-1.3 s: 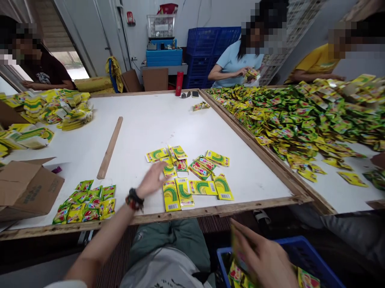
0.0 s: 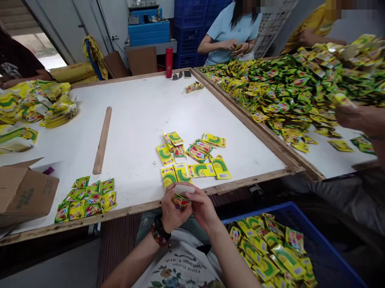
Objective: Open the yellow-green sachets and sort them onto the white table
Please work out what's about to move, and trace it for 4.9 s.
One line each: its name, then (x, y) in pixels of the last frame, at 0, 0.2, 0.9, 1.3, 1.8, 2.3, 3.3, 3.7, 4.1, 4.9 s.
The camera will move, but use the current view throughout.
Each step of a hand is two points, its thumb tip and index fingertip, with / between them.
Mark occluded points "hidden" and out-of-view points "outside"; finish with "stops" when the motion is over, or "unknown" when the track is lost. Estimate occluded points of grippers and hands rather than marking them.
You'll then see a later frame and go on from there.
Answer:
yellow-green packet: (182, 199) (183, 200) (180, 195) (241, 220) hidden hidden hidden hidden hidden hidden
yellow-green packet: (214, 140) (214, 140) (214, 140) (214, 140) (211, 135) (183, 194) (194, 203) hidden hidden hidden
yellow-green packet: (165, 155) (165, 155) (165, 155) (165, 155) (165, 155) (165, 155) (165, 155) (169, 156) (163, 150) (185, 194)
left hand: (187, 202)/(175, 190) (187, 203)/(177, 189) (190, 206)/(179, 185) (199, 211)/(191, 187) (181, 189)/(185, 189) (192, 196)/(174, 179) (190, 199)/(190, 181) (164, 157)/(173, 155) (160, 157)/(164, 145) (188, 197)/(179, 183)
right hand: (184, 194)/(178, 184) (187, 196)/(179, 184) (179, 196)/(170, 185) (238, 210)/(232, 199) (222, 128)/(213, 124) (183, 191)/(177, 182) (203, 201)/(195, 186) (212, 202)/(205, 189) (172, 156)/(162, 151) (181, 189)/(174, 181)

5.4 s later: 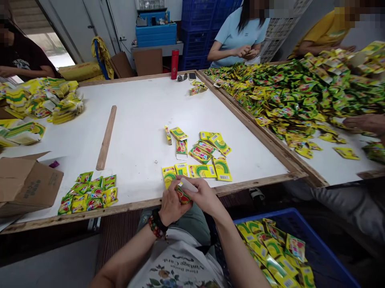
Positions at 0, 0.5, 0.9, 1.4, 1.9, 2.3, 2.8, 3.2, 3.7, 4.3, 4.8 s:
yellow-green packet: (184, 193) (181, 192) (181, 189) (183, 192) (254, 214) hidden hidden hidden hidden hidden hidden
yellow-green packet: (169, 176) (169, 176) (169, 176) (169, 176) (172, 181) (167, 174) (174, 184) (189, 190) (184, 188) (191, 188) hidden
left hand: (188, 199)/(179, 182) (189, 197)/(178, 179) (189, 198)/(180, 179) (191, 199)/(181, 180) (171, 188)/(176, 176) (160, 180)/(161, 162) (185, 185)/(161, 171) (195, 195)/(185, 183) (194, 192)/(185, 176) (198, 200)/(192, 180) (175, 174)/(186, 167)
right hand: (180, 188)/(172, 182) (179, 185)/(174, 174) (180, 187)/(174, 174) (183, 184)/(177, 178) (234, 205)/(232, 196) (165, 182)/(166, 168) (184, 195)/(178, 178) (188, 182)/(183, 172) (182, 188)/(176, 179) (197, 198)/(187, 185) (182, 189)/(187, 174)

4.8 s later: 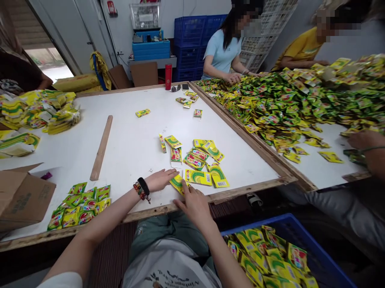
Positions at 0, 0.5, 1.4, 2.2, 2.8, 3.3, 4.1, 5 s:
yellow-green packet: (179, 183) (173, 188) (176, 200) hidden hidden hidden hidden hidden
yellow-green packet: (218, 176) (218, 176) (218, 176) (218, 176) (189, 197) (185, 202) (184, 200) hidden
left hand: (170, 182)/(181, 174) (179, 200)/(174, 174) (186, 205)/(179, 188) (190, 208)/(187, 196) (197, 204)/(181, 177) (192, 208)/(179, 186) (194, 209)/(177, 184) (185, 196)/(186, 193)
right hand: (178, 197)/(182, 182) (180, 178)/(183, 192) (176, 193)/(173, 183) (225, 219)/(226, 210) (199, 210)/(198, 184) (187, 193)/(183, 186) (185, 195)/(181, 184) (233, 212)/(229, 198)

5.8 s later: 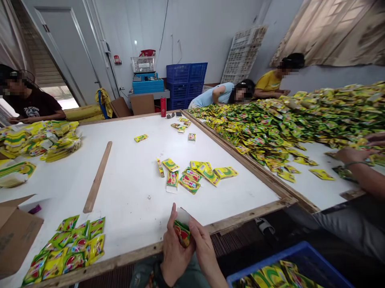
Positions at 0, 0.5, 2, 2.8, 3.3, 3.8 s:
yellow-green packet with red print: (172, 180) (172, 180) (169, 192) (182, 233) (180, 230) hidden
left hand: (190, 235)/(175, 213) (194, 244)/(180, 214) (166, 196)/(172, 190) (191, 244)/(177, 219) (191, 240)/(178, 218) (189, 223)/(190, 212)
right hand: (188, 222)/(178, 214) (182, 238)/(179, 221) (194, 217)/(192, 203) (182, 230)/(177, 214) (175, 230)/(169, 216) (225, 240)/(224, 226)

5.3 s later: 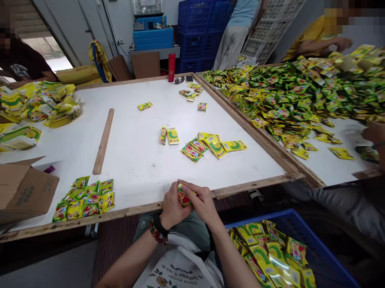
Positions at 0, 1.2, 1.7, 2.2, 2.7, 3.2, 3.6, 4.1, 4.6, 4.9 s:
yellow-green packet: (164, 134) (166, 139) (176, 195) (180, 195) (186, 196) hidden hidden hidden hidden hidden
yellow-green packet: hidden hidden (187, 174) (187, 174) (187, 174) (186, 173) (179, 175) (172, 171) (179, 193) (179, 196)
left hand: (190, 200)/(182, 185) (168, 142)/(168, 140) (183, 195)/(169, 178) (189, 201)/(180, 182) (192, 206)/(186, 189) (168, 189)/(172, 174) (175, 186)/(186, 175) (168, 185)/(177, 169) (185, 196)/(173, 178) (184, 200)/(176, 184)
right hand: (181, 186)/(176, 180) (209, 194)/(206, 182) (180, 188)/(171, 182) (179, 191)/(175, 182) (189, 201)/(181, 188) (180, 186)/(186, 168) (191, 189)/(182, 177) (183, 184)/(172, 178) (180, 182)/(177, 174) (179, 193)/(176, 178)

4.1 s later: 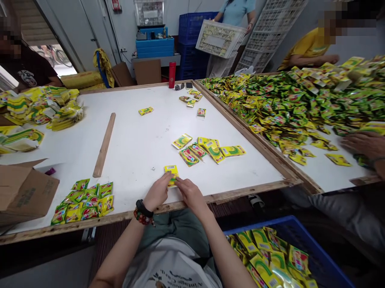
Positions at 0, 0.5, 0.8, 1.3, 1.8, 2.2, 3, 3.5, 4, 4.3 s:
yellow-green packet: (171, 175) (178, 198) (179, 200) (181, 201) (183, 197) (180, 193) hidden hidden hidden hidden
yellow-green packet with red print: (198, 150) (198, 150) (198, 150) (198, 150) (198, 150) (198, 150) (197, 152) (192, 197) (191, 201) (191, 201)
left hand: (167, 190)/(176, 173) (184, 200)/(172, 182) (183, 204)/(175, 188) (189, 204)/(179, 185) (189, 202)/(178, 178) (186, 201)/(179, 180) (177, 188)/(181, 180) (197, 202)/(189, 180) (197, 208)/(190, 188) (197, 206)/(188, 188)
right hand: (182, 188)/(172, 183) (179, 186)/(177, 179) (178, 197)/(176, 182) (179, 195)/(175, 182) (180, 189)/(177, 179) (176, 197)/(174, 179) (201, 157)/(198, 159) (201, 193)/(197, 180) (189, 195)/(185, 186) (188, 193)/(183, 185)

